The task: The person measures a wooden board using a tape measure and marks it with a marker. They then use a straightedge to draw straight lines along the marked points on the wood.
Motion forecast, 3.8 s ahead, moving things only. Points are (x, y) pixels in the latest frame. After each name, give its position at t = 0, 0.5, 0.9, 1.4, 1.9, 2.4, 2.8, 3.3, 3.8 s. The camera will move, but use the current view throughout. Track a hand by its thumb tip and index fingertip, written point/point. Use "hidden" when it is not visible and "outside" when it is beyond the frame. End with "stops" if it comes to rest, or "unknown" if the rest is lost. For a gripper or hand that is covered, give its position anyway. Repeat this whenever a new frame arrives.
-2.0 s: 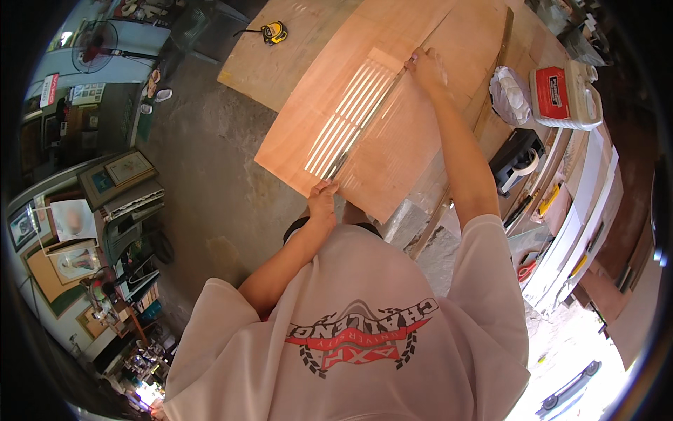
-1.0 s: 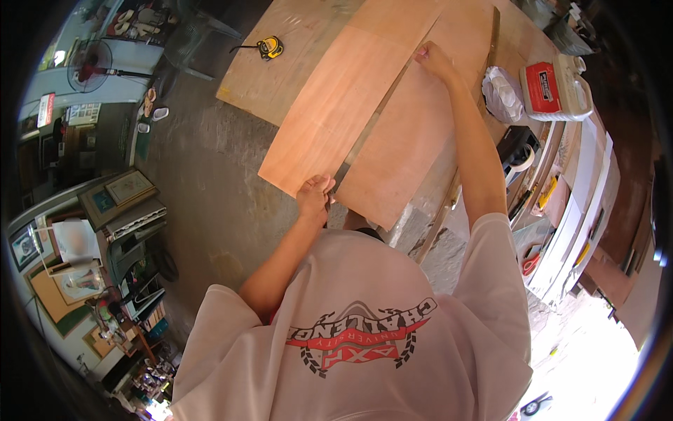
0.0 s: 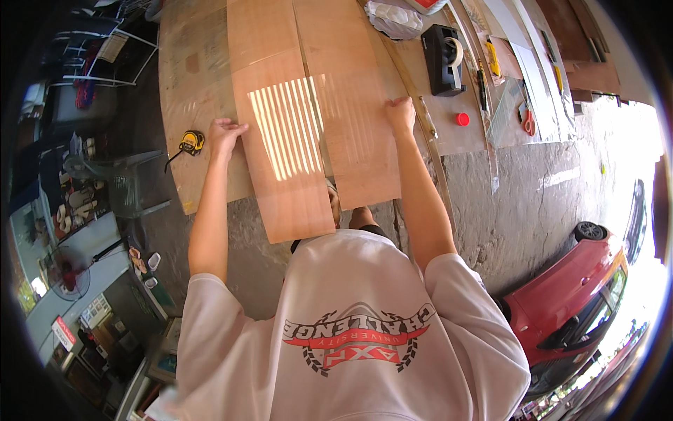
pen-shaped glass cutter: (428, 116) (426, 108) (446, 112) (501, 159) (501, 136) (475, 116) stops
left hand: (244, 122)/(228, 119) (286, 168)/(273, 182) (553, 345)/(536, 348) (568, 316)/(569, 318) (478, 226)/(490, 219) (277, 245)/(277, 252) (303, 268)/(304, 271) (317, 273)/(319, 267) (317, 274)/(319, 266)
right hand: (386, 101)/(399, 99) (428, 116)/(436, 114) (438, 121)/(440, 121) (501, 149)/(491, 140) (485, 123)/(487, 120) (462, 115)/(463, 114) stops

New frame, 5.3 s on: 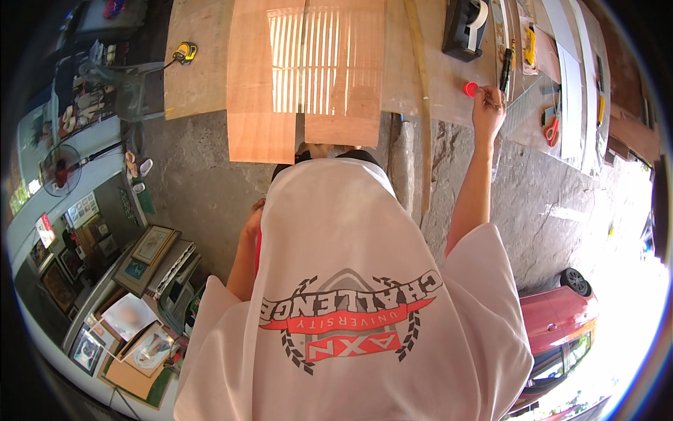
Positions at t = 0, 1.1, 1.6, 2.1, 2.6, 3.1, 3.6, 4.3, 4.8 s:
long wooden straightedge: (425, 95) (429, 53) (367, 69) (342, 88) (335, 92) (337, 90) (337, 95) stops
pen-shaped glass cutter: (490, 101) (451, 161) (358, 179) (333, 188) (334, 183) (389, 163) hidden hidden hidden
left hand: (270, 202)/(274, 201) (324, 200)/(323, 195) (290, 202)/(289, 199) (335, 78)/(337, 34) (334, 80)/(337, 29) (336, 82)/(333, 28) stops
right hand: (479, 88)/(482, 90) (434, 158)/(440, 154) (344, 168)/(348, 171) (320, 177)/(329, 179) (319, 171)/(331, 169) (388, 169)/(404, 148) (350, 21)/(356, 20) (343, 17)/(356, 19) (342, 15)/(355, 16)

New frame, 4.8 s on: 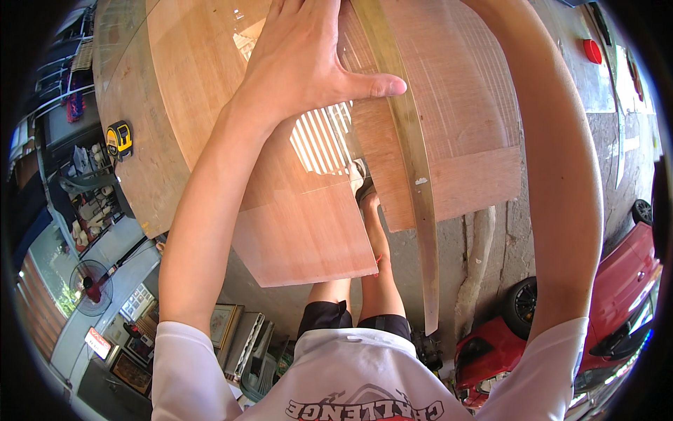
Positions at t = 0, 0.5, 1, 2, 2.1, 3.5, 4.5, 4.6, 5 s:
left hand: (401, 94)/outside (401, 94)/outside (397, 91)/outside (390, 97)/outside (389, 96)/outside (378, 75)/outside unknown
right hand: outside outside outside (426, 48)/(438, 51) (429, 57)/(441, 60) (419, 78)/(440, 82) (412, 79)/(431, 84) (415, 75)/(434, 80) (416, 81)/(436, 82)

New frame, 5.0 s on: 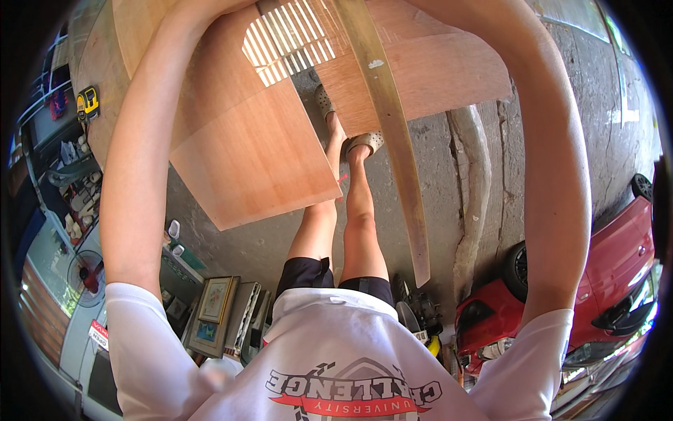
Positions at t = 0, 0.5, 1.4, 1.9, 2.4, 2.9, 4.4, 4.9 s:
long wooden straightedge: (355, 21) (356, 21) (348, 2) outside (351, 4) (352, 5) hidden hidden

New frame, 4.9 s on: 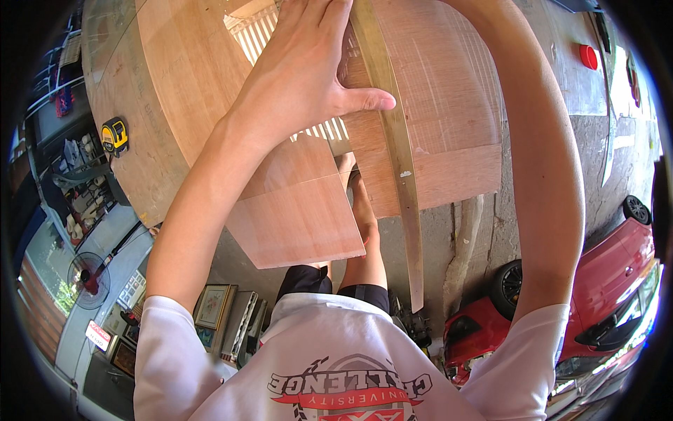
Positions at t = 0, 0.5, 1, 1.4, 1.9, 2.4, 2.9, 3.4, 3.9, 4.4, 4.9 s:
long wooden straightedge: hidden (393, 112) (393, 112) (392, 112) (391, 111) (391, 108) (388, 107) (375, 96) (380, 98) (390, 95) (395, 81)
pen-shaped glass cutter: hidden hidden hidden hidden (420, 72) (407, 108) (575, 101) (642, 117) (603, 60) (586, 27) outside
right hand: outside outside outside outside (411, 92)/(427, 89) (409, 92)/(428, 89) (399, 80)/(417, 79) (625, 79)/(622, 79) (585, 44)/(583, 44) outside outside

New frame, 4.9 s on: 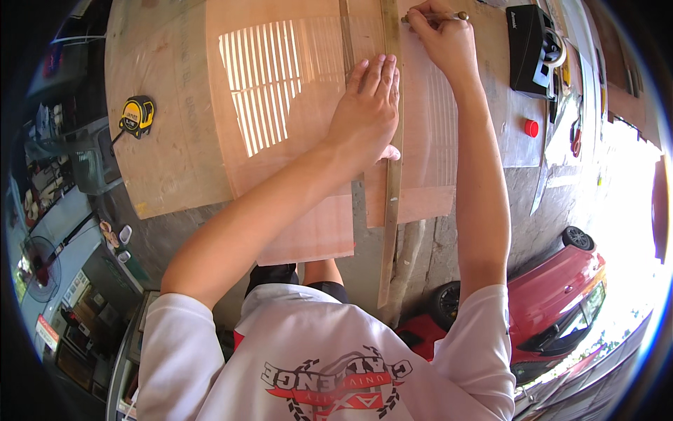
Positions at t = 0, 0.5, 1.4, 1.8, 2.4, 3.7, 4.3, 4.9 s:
long wooden straightedge: (395, 137) (397, 140) (391, 150) (391, 144) hidden (386, 148) (387, 145) (392, 153)
pen-shaped glass cutter: (436, 17) (435, 19) (453, 227) (467, 51) (434, 23) (548, 137) (553, 173) (448, 41)
right hand: (415, 13)/(420, 18) (415, 18)/(419, 23) (438, 203)/(438, 200) (446, 39)/(444, 44) (410, 16)/(413, 22) (539, 124)/(537, 127) (549, 148)/(548, 148) (423, 27)/(425, 27)

